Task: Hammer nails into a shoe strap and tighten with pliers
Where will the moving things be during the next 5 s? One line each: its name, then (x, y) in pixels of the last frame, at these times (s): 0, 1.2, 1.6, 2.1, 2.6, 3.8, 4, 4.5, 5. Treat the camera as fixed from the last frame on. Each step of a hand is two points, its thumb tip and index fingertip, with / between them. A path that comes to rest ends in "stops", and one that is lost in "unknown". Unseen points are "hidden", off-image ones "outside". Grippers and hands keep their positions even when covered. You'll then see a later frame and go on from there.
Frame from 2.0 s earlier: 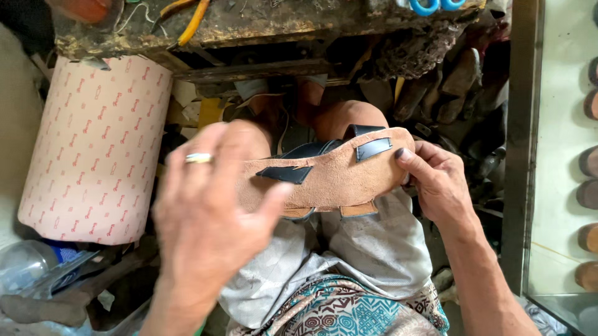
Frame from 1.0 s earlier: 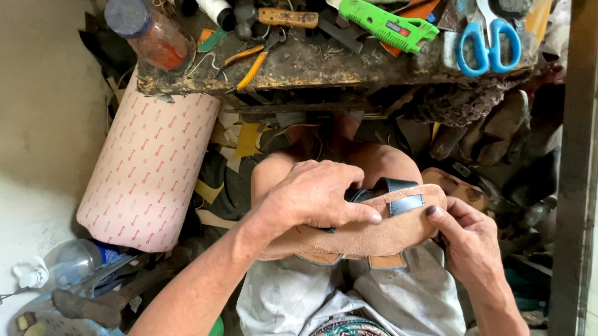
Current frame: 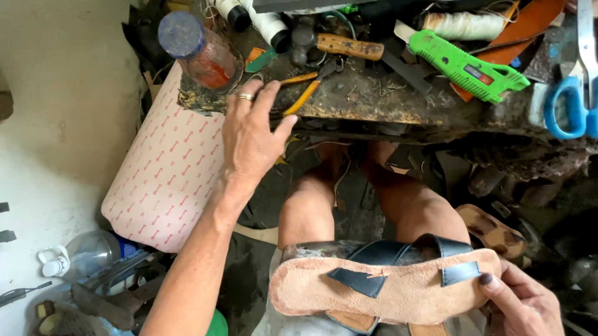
black-strapped sandal with tan sole on a shoe last: (385, 285) (395, 283) (398, 288) (398, 287) (399, 286) (383, 289) stops
left hand: (296, 118)/(275, 83) (256, 98)/(249, 69) (252, 94)/(248, 63) (256, 99)/(262, 63) (262, 82)/(255, 63) (278, 66)/(270, 54) (271, 62)/(266, 61) (388, 82)/(379, 80) (396, 75)/(392, 81)
right hand: (484, 276)/(474, 261) (486, 276)/(475, 272) (494, 284)/(486, 282) (494, 284)/(489, 284) (495, 284)/(488, 276) (484, 283)/(472, 269) stops

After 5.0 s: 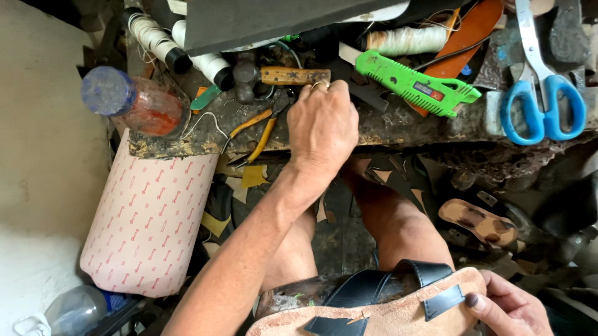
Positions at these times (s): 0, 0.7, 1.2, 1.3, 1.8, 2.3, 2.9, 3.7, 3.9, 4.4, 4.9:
black-strapped sandal with tan sole on a shoe last: (370, 310) (367, 310) (361, 314) (356, 317) (349, 322) outside outside outside outside outside outside
left hand: (343, 99)/(340, 105) (300, 96)/(305, 86) (294, 104)/(298, 104) (292, 119)/(292, 114) outside outside outside outside outside outside outside/(429, 325)
right hand: (469, 295)/(455, 279) (467, 295)/(454, 281) (465, 293)/(464, 295) (463, 294)/(458, 293) (460, 305)/(462, 315) (449, 309)/(454, 320) (450, 308)/(453, 317) (450, 304)/(451, 314) (448, 305)/(447, 310) (418, 244)/(417, 209) (275, 86)/(288, 62)

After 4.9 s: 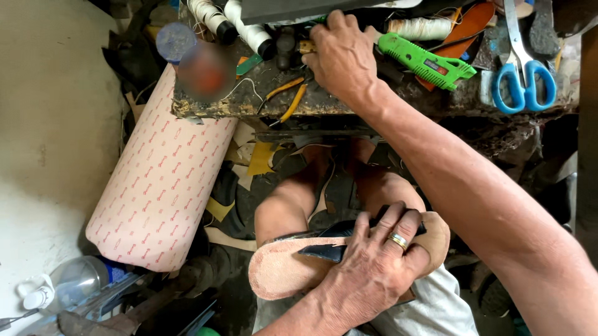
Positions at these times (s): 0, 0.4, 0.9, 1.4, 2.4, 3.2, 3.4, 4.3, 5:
black-strapped sandal with tan sole on a shoe last: (348, 254) (346, 257) (353, 259) (360, 260) (364, 263) (364, 261) (366, 264) (368, 266) (362, 260)
ball-peen hammer with wooden handle: (304, 47) (314, 46) (564, 307) outside (508, 316) outside (460, 288) (498, 288) (480, 216)
left hand: (412, 255)/(428, 233) (414, 256)/(422, 236) (408, 256)/(433, 237) (412, 256)/(435, 240) (421, 281)/(440, 242) (414, 282)/(458, 224) (422, 281)/(460, 224) (419, 285)/(463, 230) (317, 163)/(330, 138)
right hand: (305, 57)/(318, 38) (317, 47)/(335, 51) (553, 318)/outside outside outside outside (460, 303)/(474, 296) (472, 290)/(515, 294) (445, 241)/(461, 224)

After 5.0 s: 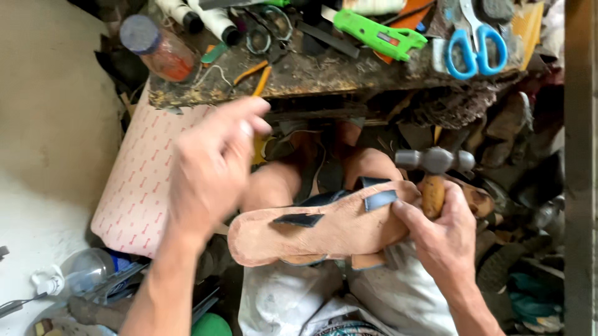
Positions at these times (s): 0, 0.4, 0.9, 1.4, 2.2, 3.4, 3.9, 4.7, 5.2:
left hand: (250, 127)/(266, 106) (281, 71)/(286, 66) (283, 58)/(282, 57) (280, 60)/(288, 49) (290, 59)/(281, 55) (340, 241)/(343, 234) (329, 228)/(332, 228) (333, 229)/(335, 226) (332, 230)/(339, 226)
right hand: (401, 204)/(419, 189) (400, 202)/(419, 189) (401, 204)/(420, 192) (400, 203)/(420, 191) (399, 203)/(418, 192) (393, 204)/(412, 196) (391, 203)/(408, 193) (391, 202)/(408, 191) (393, 202)/(413, 195)

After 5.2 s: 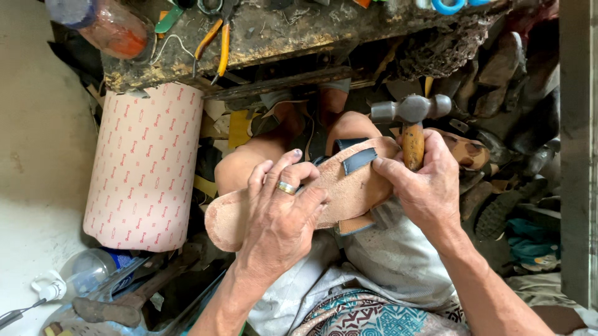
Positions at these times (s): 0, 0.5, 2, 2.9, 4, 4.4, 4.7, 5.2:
black-strapped sandal with tan sole on a shoe last: (305, 194) (307, 194) (304, 195) (302, 197) (303, 205) (309, 202) (311, 199) (326, 200)
ball-peen hammer with wooden handle: (413, 131) (436, 252) (380, 223) (412, 240) (427, 180) (282, 8) outside outside
left hand: (317, 198)/(324, 192) (323, 196)/(327, 184) (316, 215)/(323, 175) (322, 218)/(329, 158) (326, 215)/(327, 168) (351, 203)/(325, 184) (345, 185)/(330, 158) (358, 174)/(339, 166)
right hand: (381, 161)/(402, 151) (416, 259)/(438, 247) (383, 241)/(389, 214) (451, 264)/(444, 226) (421, 203)/(437, 172) (292, 24)/outside (253, 4)/outside (424, 114)/(395, 107)

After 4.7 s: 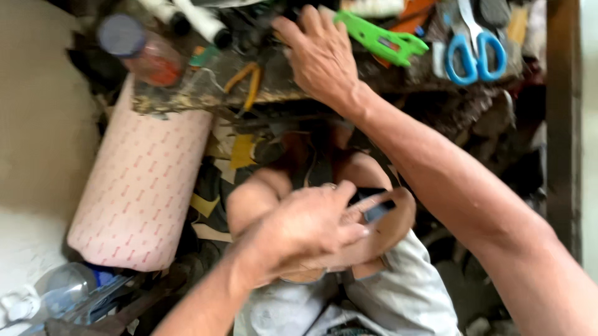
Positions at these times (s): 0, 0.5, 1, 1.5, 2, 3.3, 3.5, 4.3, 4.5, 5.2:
black-strapped sandal with tan sole on a shoe last: (327, 238) (348, 244) (406, 294) (420, 330) (410, 329) (395, 332) outside outside (379, 329) (366, 332)
ball-peen hammer with wooden handle: (276, 33) (331, 82) stops
left hand: (363, 228)/(347, 199) (384, 224)/(359, 211) (398, 262)/(393, 242) (504, 294)/(554, 309) (330, 269)/(364, 272) (331, 286)/(337, 285) (326, 305)/(329, 317) (379, 312)/(384, 283) (366, 304)/(375, 287) (381, 334)/(385, 281)
right hand: (290, 54)/(278, 24) (441, 172)/(412, 160) (463, 229)/(436, 194) (439, 247)/(405, 205) (429, 262)/(412, 235) (424, 274)/(390, 244) (428, 275)/(392, 245) (407, 267)/(377, 200) (419, 232)/(379, 241) (391, 281)/(369, 273)

